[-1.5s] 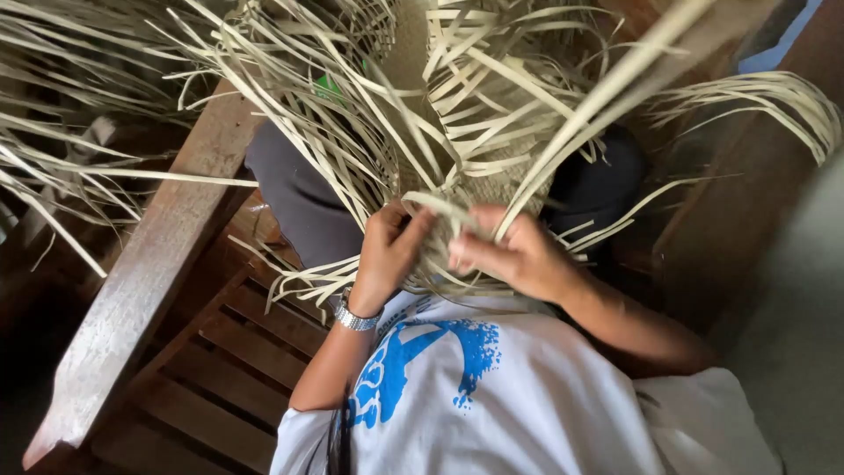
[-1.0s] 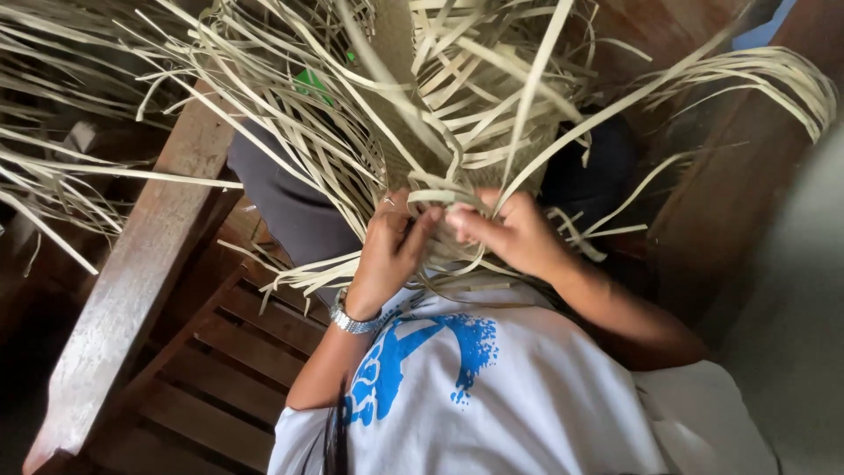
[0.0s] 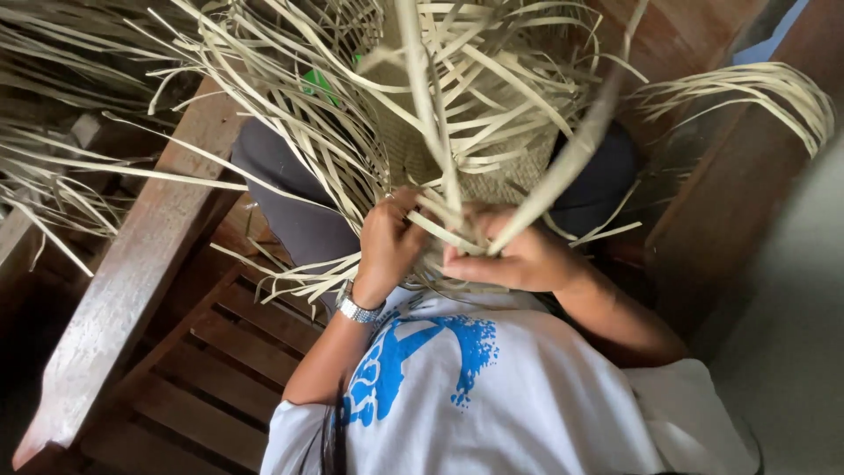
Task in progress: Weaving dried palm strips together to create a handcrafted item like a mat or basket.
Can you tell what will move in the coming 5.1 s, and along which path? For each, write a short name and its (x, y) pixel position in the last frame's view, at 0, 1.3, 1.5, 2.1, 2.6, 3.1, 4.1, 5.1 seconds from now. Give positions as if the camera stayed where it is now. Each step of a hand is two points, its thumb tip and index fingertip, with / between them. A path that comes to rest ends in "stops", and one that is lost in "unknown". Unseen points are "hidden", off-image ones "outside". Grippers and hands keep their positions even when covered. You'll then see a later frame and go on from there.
partly woven palm-strip basket: (438, 139) (422, 130) (420, 142) (431, 136) (426, 128) (429, 125) (434, 119) (429, 114)
left hand: (436, 205)/(428, 217) (453, 198)/(447, 219) (453, 199)/(450, 204) (447, 196)/(442, 204) (459, 205)/(454, 198) (463, 219)/(467, 202) (481, 222)/(477, 211) (222, 74)/(276, 61)
right hand: (442, 269)/(456, 265) (459, 179)/(476, 202) (454, 219)/(460, 218) (806, 77)/outside (460, 227)/(458, 192) (460, 217)/(469, 217) (513, 220)/(517, 215) (480, 232)/(491, 213)

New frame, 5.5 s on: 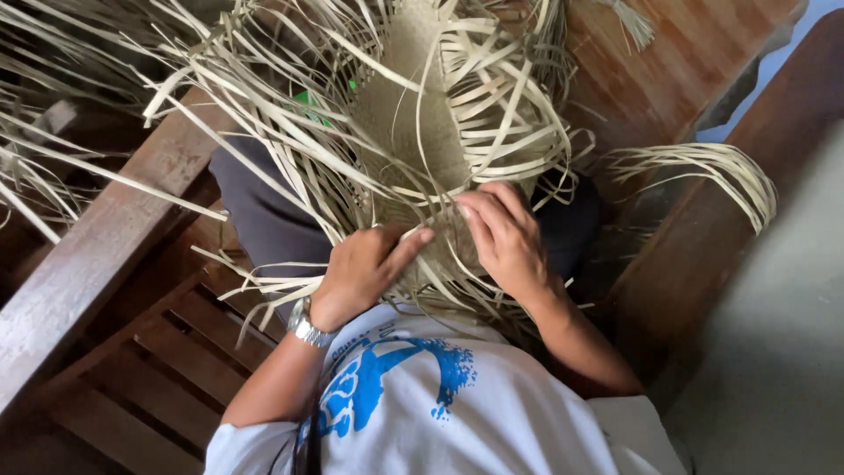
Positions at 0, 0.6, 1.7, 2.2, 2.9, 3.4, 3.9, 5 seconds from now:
left hand: (428, 237)/(401, 266) (444, 234)/(427, 231) (47, 270)/(71, 287) (380, 138)/(393, 155) (392, 148)/(399, 158) (421, 183)/(419, 161) (381, 160)/(401, 152) (388, 153)/(411, 151)
right hand: (466, 208)/(457, 198) (457, 194)/(456, 191) (462, 197)/(458, 176) (415, 157)/(402, 149) (413, 172)/(412, 180) (421, 147)/(425, 154) (803, 79)/outside (439, 176)/(441, 178)

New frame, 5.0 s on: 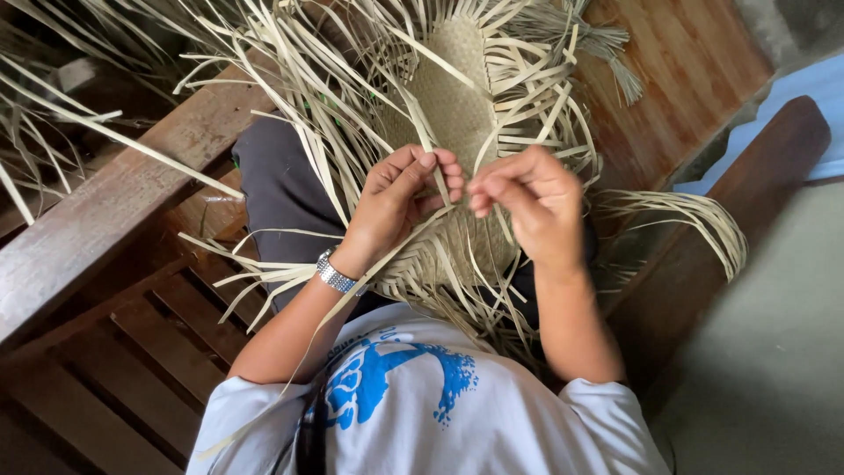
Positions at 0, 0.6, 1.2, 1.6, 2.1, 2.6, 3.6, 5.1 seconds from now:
partly woven palm-strip basket: (451, 152) (459, 150) (476, 151) (463, 157) (446, 165) (444, 168) (460, 171) (479, 167)
left hand: (433, 154)/(452, 156) (15, 386)/(96, 359) (454, 216)/(464, 208) (428, 225)/(411, 225) (415, 241)/(415, 236) (418, 242)/(422, 253) (440, 253)/(425, 256) (447, 231)/(428, 247)
right hand: (487, 180)/(488, 183) (692, 193)/(674, 213) (505, 200)/(487, 188) (478, 224)/(473, 218) (420, 201)/(413, 209) (437, 254)/(437, 262) (450, 232)/(444, 244) (481, 238)/(476, 242)

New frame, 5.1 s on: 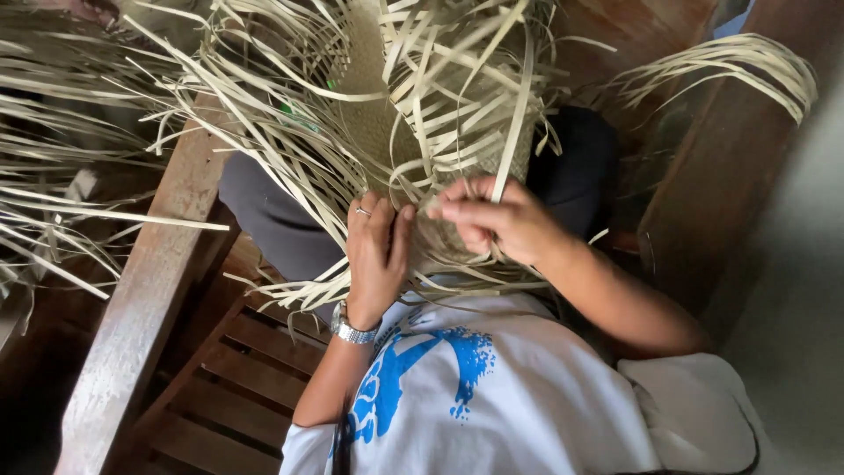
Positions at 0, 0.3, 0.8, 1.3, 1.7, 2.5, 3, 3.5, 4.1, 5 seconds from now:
left hand: (411, 208)/(401, 229) (417, 215)/(398, 235) (399, 199)/(408, 221) (434, 211)/(426, 230) (443, 216)/(427, 226) (424, 210)/(412, 238) (423, 206)/(427, 210) (435, 204)/(421, 205) (453, 210)/(436, 216) (465, 159)/(425, 76)
right hand: (441, 205)/(441, 209) (402, 181)/(385, 175) (409, 217)/(411, 206) (445, 221)/(446, 219) (446, 222)/(442, 224) (411, 180)/(422, 187) (442, 236)/(451, 215) (444, 214)/(452, 215) (443, 169)/(429, 149) (539, 221)/(557, 173)

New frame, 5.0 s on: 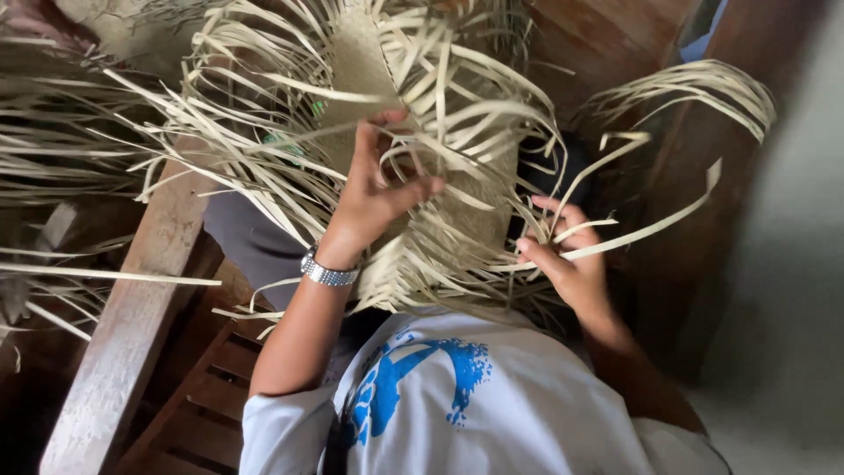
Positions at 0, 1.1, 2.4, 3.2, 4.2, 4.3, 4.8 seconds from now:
partly woven palm-strip basket: (402, 158) (388, 144) (421, 106) (386, 148) (360, 153) (359, 161) (358, 168)
left hand: (444, 193)/(404, 115) (354, 205)/(370, 212) (470, 249)/(490, 237) (397, 222)/(391, 234) (369, 250)/(374, 251) (371, 252)/(372, 252) (370, 249)/(364, 253)
right hand: (520, 246)/(535, 200) (510, 193)/(503, 178) (340, 207)/(336, 219) (396, 174)/(385, 188) (389, 283)/(407, 286) (397, 288)/(392, 281) (405, 257)/(407, 249)

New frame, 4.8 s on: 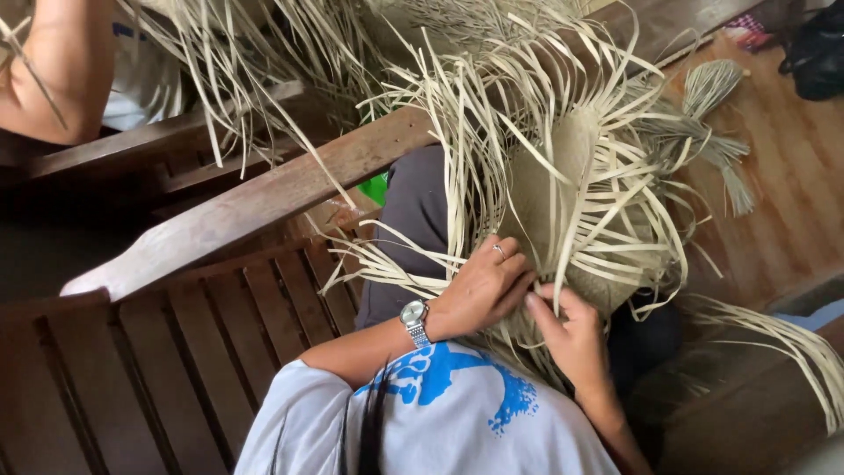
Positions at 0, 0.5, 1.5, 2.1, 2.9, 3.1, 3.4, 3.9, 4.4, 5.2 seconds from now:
partly woven palm-strip basket: (561, 218) (558, 213) (563, 213) (582, 220) (588, 216) (591, 221) (582, 220) (588, 222) (586, 215) (569, 211)
left hand: (535, 278)/(524, 277) (528, 281)/(520, 282) (529, 269)/(533, 272) (553, 273)/(536, 278) (547, 248)/(532, 275) (546, 261)/(541, 271) (554, 271)/(540, 274) (557, 273)/(535, 287) (558, 284)/(525, 286) (549, 266)/(528, 263)
right hand: (532, 302)/(534, 296) (558, 255)/(543, 243) (564, 312)/(573, 288) (570, 281)/(559, 275) (564, 258)/(571, 281) (603, 290)/(620, 300) (568, 298)/(560, 309) (552, 293)/(551, 295) (566, 230)/(554, 228) (545, 225)/(544, 237)

